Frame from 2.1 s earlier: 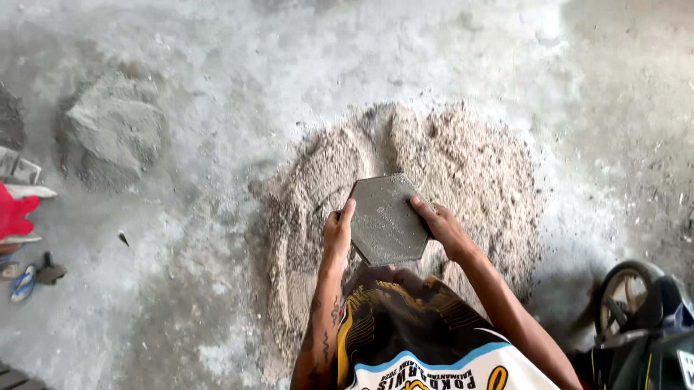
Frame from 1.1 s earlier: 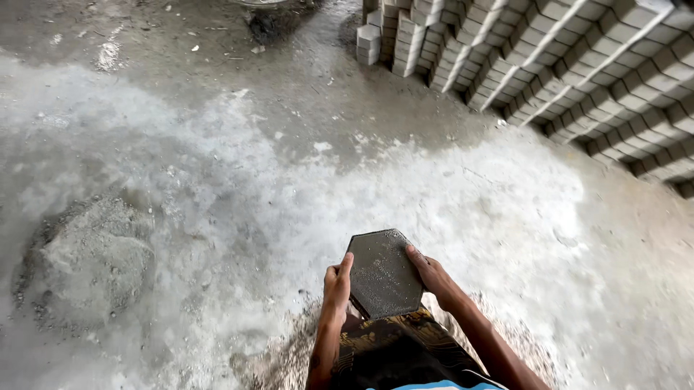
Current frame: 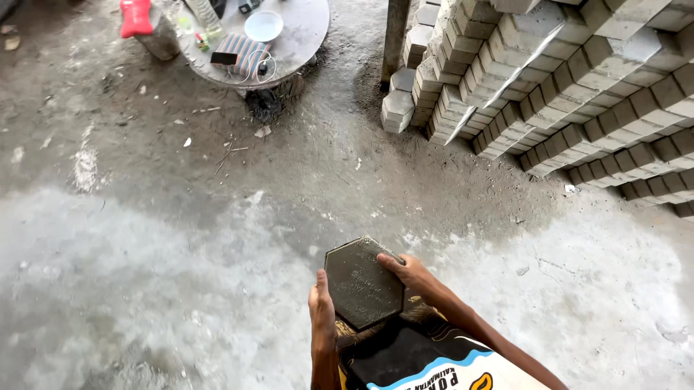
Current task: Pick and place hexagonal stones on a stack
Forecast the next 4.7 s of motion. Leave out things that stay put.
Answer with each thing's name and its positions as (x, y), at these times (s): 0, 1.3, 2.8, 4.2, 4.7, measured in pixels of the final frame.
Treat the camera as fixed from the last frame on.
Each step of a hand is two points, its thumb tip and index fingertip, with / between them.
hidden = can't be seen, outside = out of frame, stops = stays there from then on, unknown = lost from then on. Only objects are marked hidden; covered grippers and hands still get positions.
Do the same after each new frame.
grey hexagonal paving stone: (363, 283) outside outside outside outside
left hand: (322, 271)/(331, 277) outside outside outside outside
right hand: (382, 256)/(383, 270) outside outside outside outside

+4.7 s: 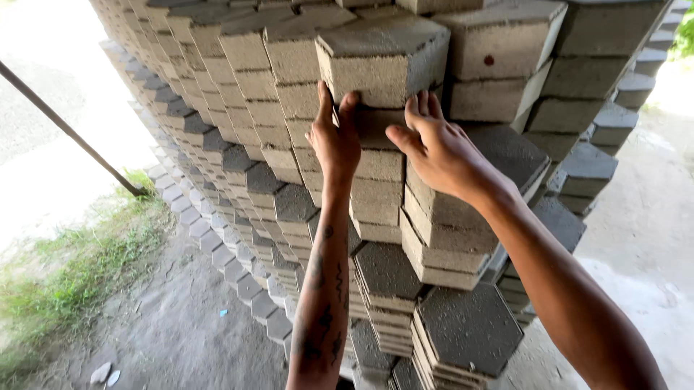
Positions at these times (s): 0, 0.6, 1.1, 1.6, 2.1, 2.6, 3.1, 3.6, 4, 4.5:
grey hexagonal paving stone: (383, 60) (413, 58) hidden hidden hidden hidden hidden hidden hidden hidden
left hand: (353, 95)/(322, 82) (444, 341)/(447, 314) outside outside outside unknown
right hand: (388, 133)/(408, 100) outside/(429, 366) outside outside outside unknown

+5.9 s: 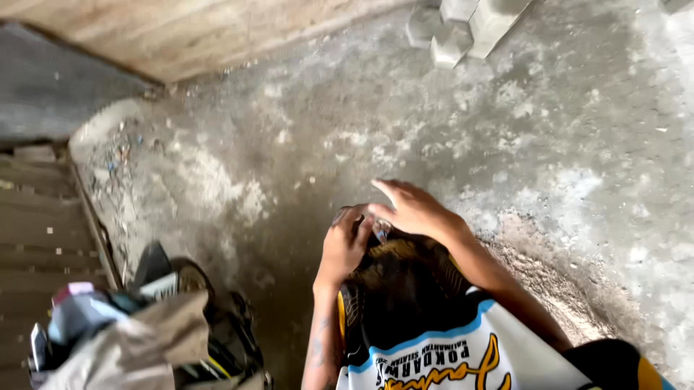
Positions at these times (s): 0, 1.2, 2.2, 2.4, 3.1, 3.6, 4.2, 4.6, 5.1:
grey hexagonal paving stone: (450, 44) (450, 44) (456, 44) (456, 42) (444, 54) (440, 20) outside outside (397, 26)
left hand: (371, 213)/(369, 203) outside (441, 27)/(437, 28) (445, 22)/(440, 23) (440, 33)/(426, 43) outside/(422, 6) outside outside (372, 19)/(384, 40)
right hand: (370, 205)/(371, 178) outside (461, 52)/(460, 62) (463, 52)/(461, 61) (452, 48)/(447, 63) (456, 1)/(454, 16) outside outside outside

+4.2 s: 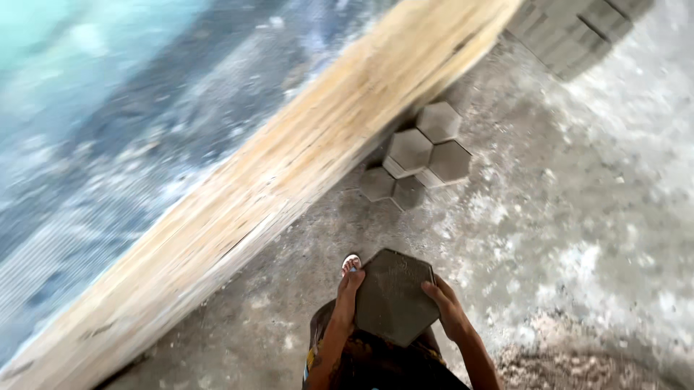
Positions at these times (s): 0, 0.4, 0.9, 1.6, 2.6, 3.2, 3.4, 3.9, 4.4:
grey hexagonal paving stone: (395, 297) (381, 333) outside outside outside outside outside hidden hidden
left hand: (361, 270)/(367, 279) (340, 339)/(338, 324) outside outside outside outside outside outside outside
right hand: (426, 281)/(413, 275) (406, 297)/(402, 280) outside/(384, 379) outside outside outside outside outside unknown

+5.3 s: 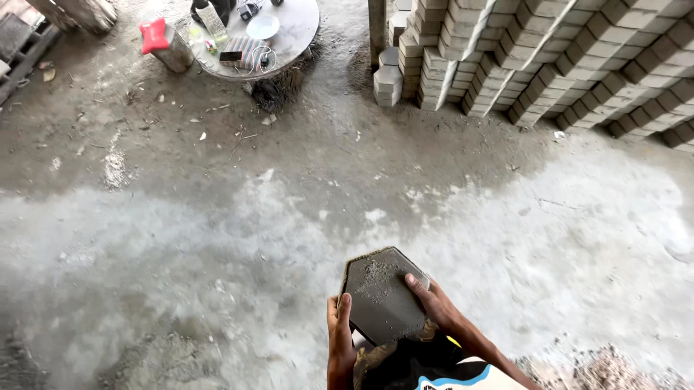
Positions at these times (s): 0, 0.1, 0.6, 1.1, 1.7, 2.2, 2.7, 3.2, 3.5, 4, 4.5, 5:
grey hexagonal paving stone: (384, 296) (369, 256) (339, 97) outside outside outside outside outside outside outside outside outside
left hand: (346, 298)/(345, 305) (331, 262)/(327, 267) (313, 112)/(317, 126) (335, 11)/(335, 28) outside outside outside outside outside outside outside outside
right hand: (409, 276)/(396, 282) (391, 236)/(385, 245) (361, 93)/(357, 109) outside/(377, 29) outside outside outside outside outside outside outside outside

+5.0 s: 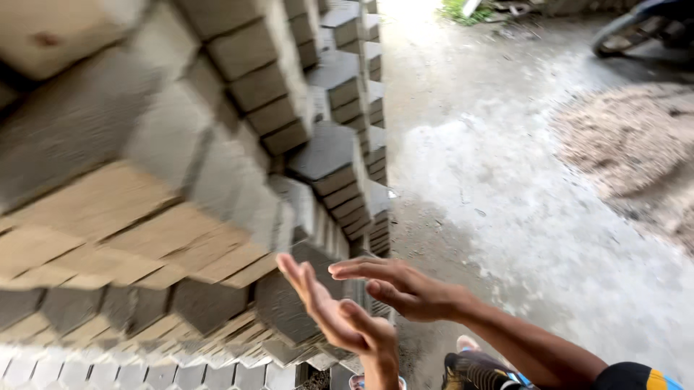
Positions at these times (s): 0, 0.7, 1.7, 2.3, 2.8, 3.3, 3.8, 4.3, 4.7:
left hand: (338, 304)/(304, 266) (652, 241)/(626, 232) outside outside outside outside outside outside outside
right hand: (369, 288)/(332, 276) outside/(659, 199) outside outside outside outside outside outside outside

